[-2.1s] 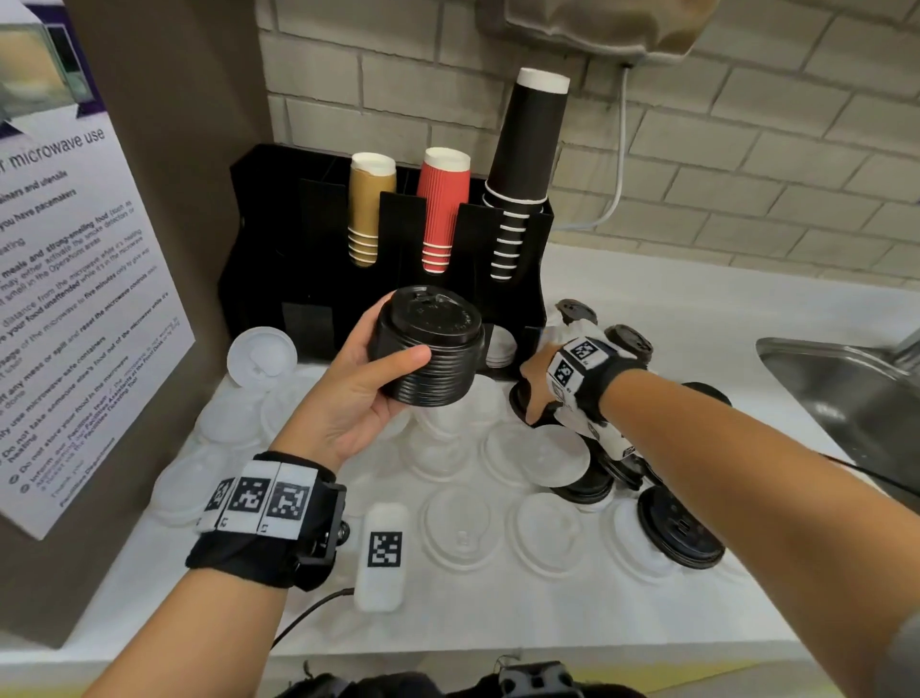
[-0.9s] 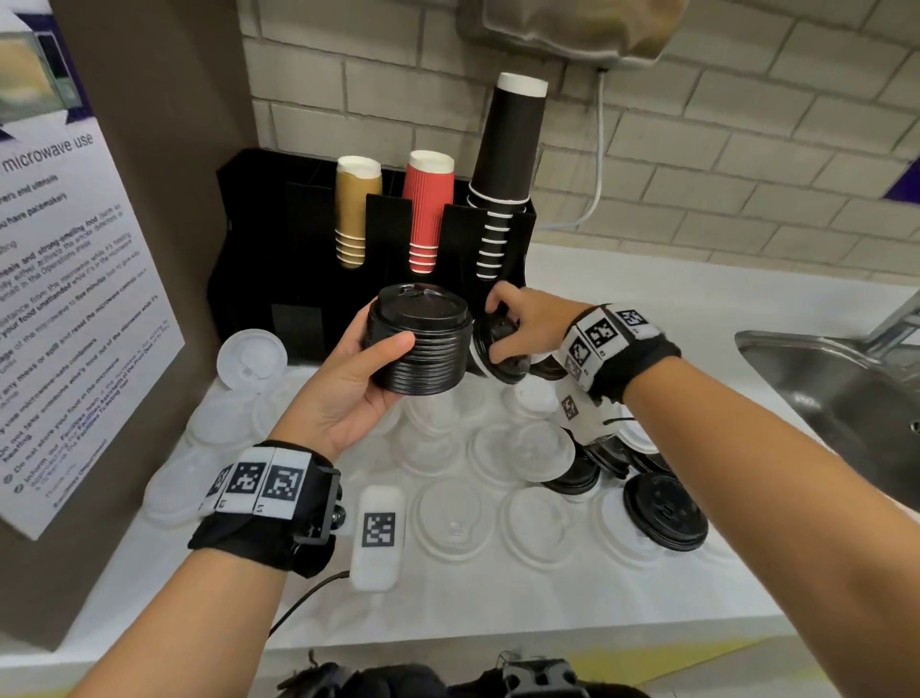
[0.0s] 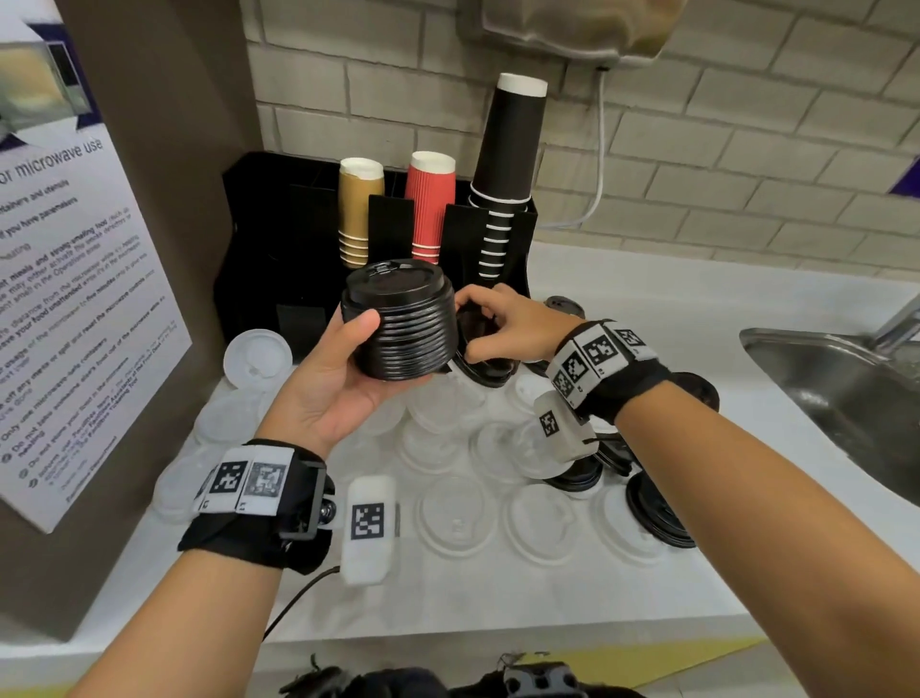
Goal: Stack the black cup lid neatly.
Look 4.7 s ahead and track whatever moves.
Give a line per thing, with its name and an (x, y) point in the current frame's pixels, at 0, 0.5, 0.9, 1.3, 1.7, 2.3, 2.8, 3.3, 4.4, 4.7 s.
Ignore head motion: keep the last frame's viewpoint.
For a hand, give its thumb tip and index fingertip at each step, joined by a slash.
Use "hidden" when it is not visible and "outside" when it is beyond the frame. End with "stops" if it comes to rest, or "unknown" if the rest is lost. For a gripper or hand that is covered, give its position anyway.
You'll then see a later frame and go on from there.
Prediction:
stack of black cup lids: (400, 319) (422, 331) (465, 363) (490, 379) (495, 374) (498, 368) (462, 341) (448, 341) (473, 347) (475, 361)
black cup lid: (482, 350) (515, 303) (498, 333) (510, 352) (512, 344) (515, 337) hidden hidden hidden hidden
black cup lid: (615, 455) (615, 455) (615, 455) (615, 455) (615, 455) (615, 455) (615, 455) (615, 455) (609, 430) (613, 370)
left hand: (389, 313)/(398, 288) (425, 325)/(418, 296) (475, 368)/(466, 314) (506, 393)/(496, 328) (503, 384)/(498, 322) (496, 382)/(497, 323) (463, 359)/(458, 302) (443, 353)/(442, 302) (472, 344)/(467, 305) (468, 356)/(472, 321)
right hand: (460, 353)/(447, 315) (509, 294)/(503, 270) (498, 333)/(505, 297) (513, 364)/(496, 317) (509, 359)/(495, 308) (524, 355)/(492, 304) (546, 439)/(516, 389) (554, 424)/(547, 355) (576, 443)/(601, 419) (588, 392)/(612, 382)

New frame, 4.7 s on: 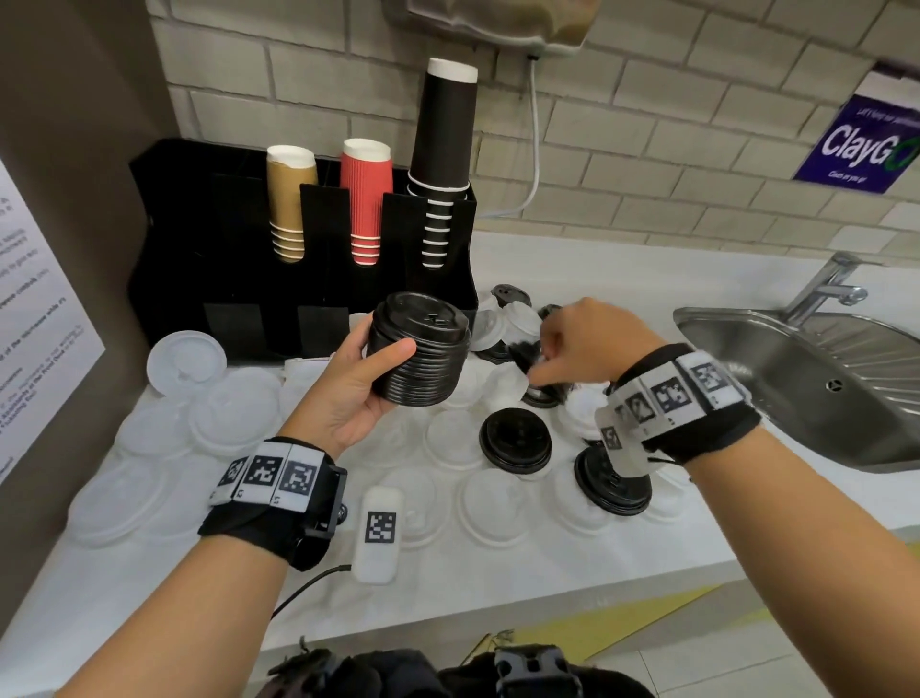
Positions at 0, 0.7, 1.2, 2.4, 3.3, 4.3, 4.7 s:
stack of black cup lids: (417, 350) (389, 366) (383, 359) (426, 342) (430, 346) (451, 331) (442, 333)
black cup lid: (551, 350) (388, 330) (373, 323) hidden hidden hidden hidden
black cup lid: (515, 439) (515, 439) (515, 439) (532, 373) (447, 310) hidden hidden
black cup lid: (612, 479) (612, 479) (612, 479) (612, 479) (612, 479) (614, 476) (542, 349)
left hand: (408, 344)/(412, 309) (378, 369)/(384, 312) (378, 366)/(380, 315) (422, 347)/(409, 305) (426, 348)/(414, 301) (453, 340)/(442, 306) (435, 343)/(428, 299)
right hand: (530, 373)/(553, 363) (396, 345)/(381, 292) (390, 321)/(377, 279) (509, 399)/(503, 344) (444, 320)/(417, 270) (610, 502)/(584, 442) (547, 367)/(538, 317)

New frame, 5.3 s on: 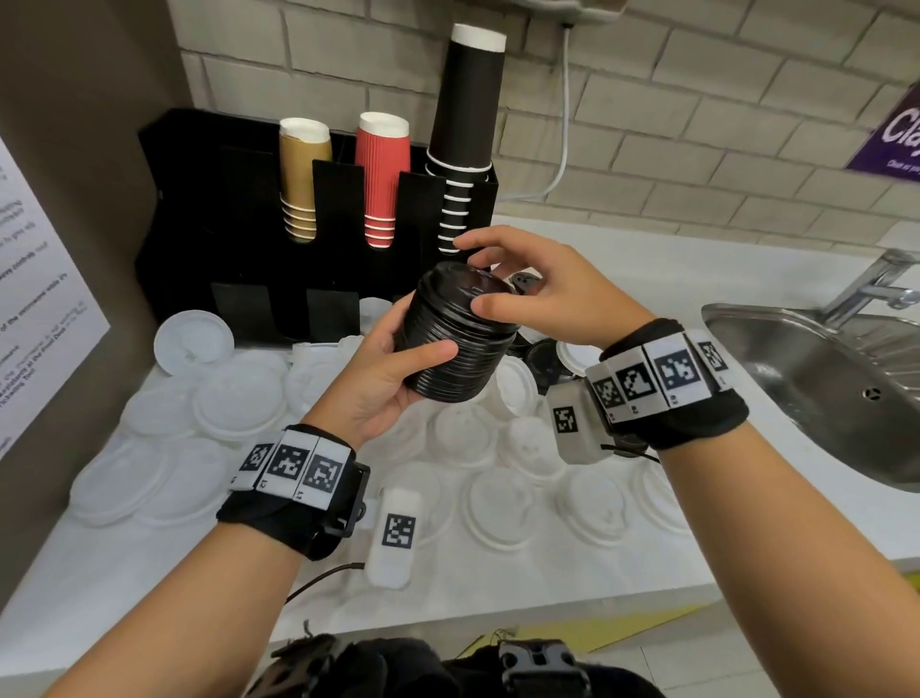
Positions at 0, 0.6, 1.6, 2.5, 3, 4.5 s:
stack of black cup lids: (454, 334) (441, 316) (470, 337) (481, 355) (480, 333) (474, 340)
black cup lid: hidden (729, 469) (611, 327) (519, 322) hidden hidden
black cup lid: (654, 404) (654, 404) hidden hidden hidden (503, 296)
left hand: (450, 347)/(447, 293) (435, 336)/(425, 283) (466, 347)/(454, 296) (475, 367)/(469, 305) (470, 349)/(459, 292) (461, 359)/(454, 296)
right hand: (473, 300)/(458, 243) (614, 327)/(604, 318) (585, 338)/(587, 287) (497, 329)/(468, 273) (595, 274)/(584, 253) (504, 301)/(484, 248)

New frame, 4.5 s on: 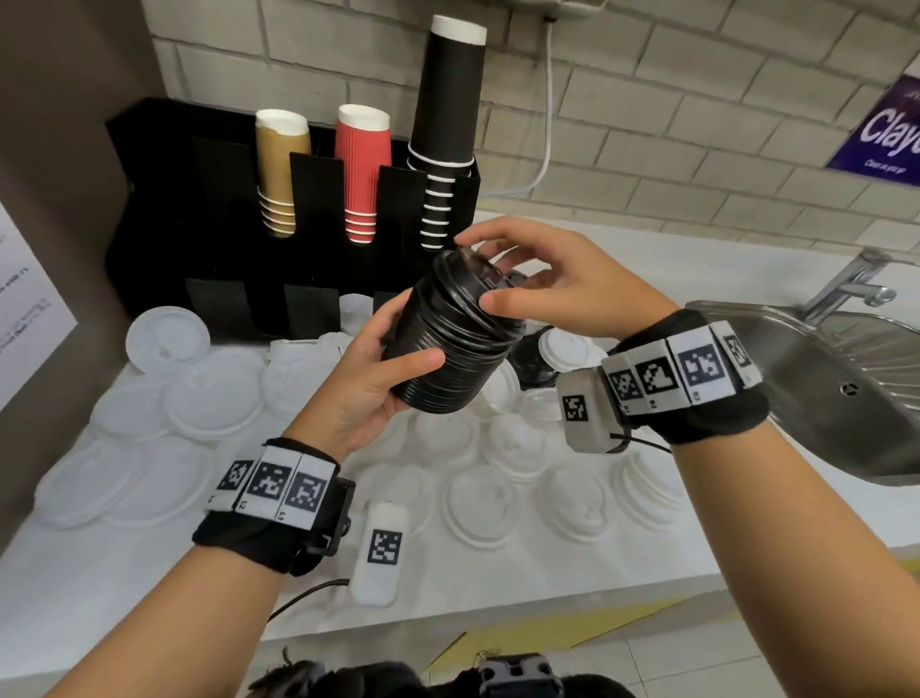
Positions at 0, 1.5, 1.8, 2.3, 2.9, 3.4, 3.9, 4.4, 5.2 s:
stack of black cup lids: (451, 337) (433, 323) (439, 330) (457, 346) (450, 336) (448, 314) (420, 296) (429, 296) (445, 322)
black cup lid: hidden (609, 415) (592, 335) (493, 302) (477, 288) hidden hidden hidden hidden
black cup lid: (532, 360) (532, 360) (532, 360) (532, 360) (532, 360) (532, 360) (525, 368) (515, 279) (478, 267)
left hand: (438, 356)/(432, 292) (414, 341)/(403, 282) (423, 347)/(414, 289) (440, 370)/(437, 304) (432, 346)/(430, 295) (431, 334)/(422, 278) (398, 318)/(394, 269) (419, 308)/(412, 267) (424, 334)/(426, 290)
right hand: (480, 298)/(460, 244) (593, 429)/(593, 384) (589, 350)/(577, 300) (499, 309)/(466, 248) (468, 328)/(449, 249) (488, 250)/(478, 195) (550, 392)/(500, 357) (512, 288)/(515, 250) (485, 298)/(455, 230)

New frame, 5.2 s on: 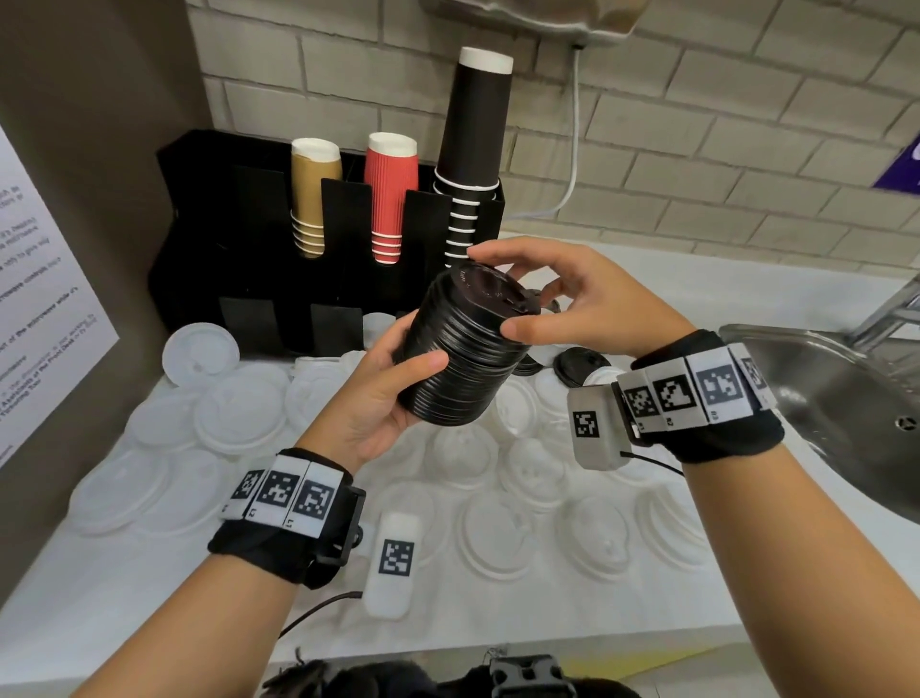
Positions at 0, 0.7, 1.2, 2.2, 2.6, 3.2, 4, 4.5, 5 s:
stack of black cup lids: (463, 345) (441, 317) (432, 307) (467, 337) (464, 336) (455, 295) (482, 315) (487, 335) (472, 328)
black cup lid: (579, 366) (579, 366) (570, 357) (507, 268) (505, 267) hidden hidden hidden hidden
black cup lid: hidden hidden hidden hidden hidden (665, 396) (630, 299) (518, 264) (503, 268)
left hand: (442, 357)/(445, 313) (425, 335)/(422, 288) (412, 322)/(411, 278) (449, 351)/(447, 304) (444, 349)/(444, 303) (430, 313)/(433, 270) (472, 330)/(460, 288) (474, 350)/(466, 301) (448, 336)/(453, 302)
right hand: (502, 323)/(474, 254) (546, 358)/(558, 344) (563, 381)/(571, 333) (500, 303)/(479, 251) (492, 314)/(474, 254) (646, 376)/(648, 348) (609, 281)/(618, 279) (516, 264)/(499, 217) (502, 295)/(485, 223)

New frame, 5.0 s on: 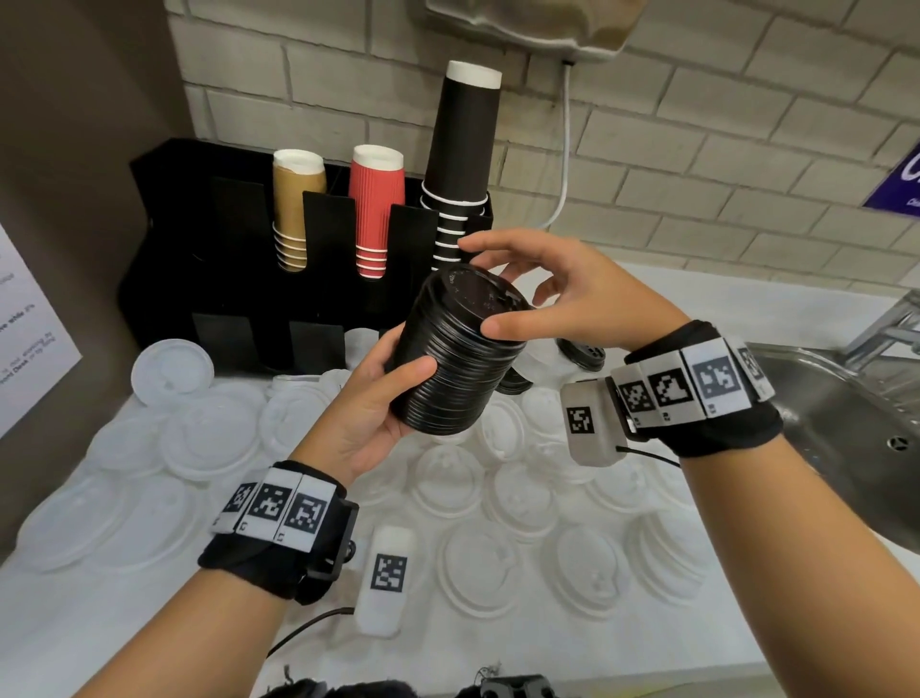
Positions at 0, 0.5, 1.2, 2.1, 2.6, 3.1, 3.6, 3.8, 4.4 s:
stack of black cup lids: (454, 351) (415, 329) (390, 312) (374, 319) (387, 338) (389, 355) (397, 336) (414, 308) (386, 255)
black cup lid: (513, 381) (513, 381) (494, 344) (502, 350) (457, 270) (349, 301) (348, 273) hidden hidden
left hand: (428, 361)/(435, 323) (387, 344)/(390, 307) (366, 328)/(367, 290) (348, 336)/(352, 293) (362, 350)/(366, 312) (350, 364)/(372, 322) (368, 347)/(392, 311) (381, 334)/(407, 294) (367, 269)/(370, 250)
right hand: (484, 320)/(466, 244) (526, 370)/(516, 370) (500, 376)/(497, 335) (501, 369)/(491, 322) (480, 279)/(470, 218) (407, 315)/(385, 225) (405, 296)/(383, 221) (468, 224)/(459, 174) (519, 317)/(526, 322)

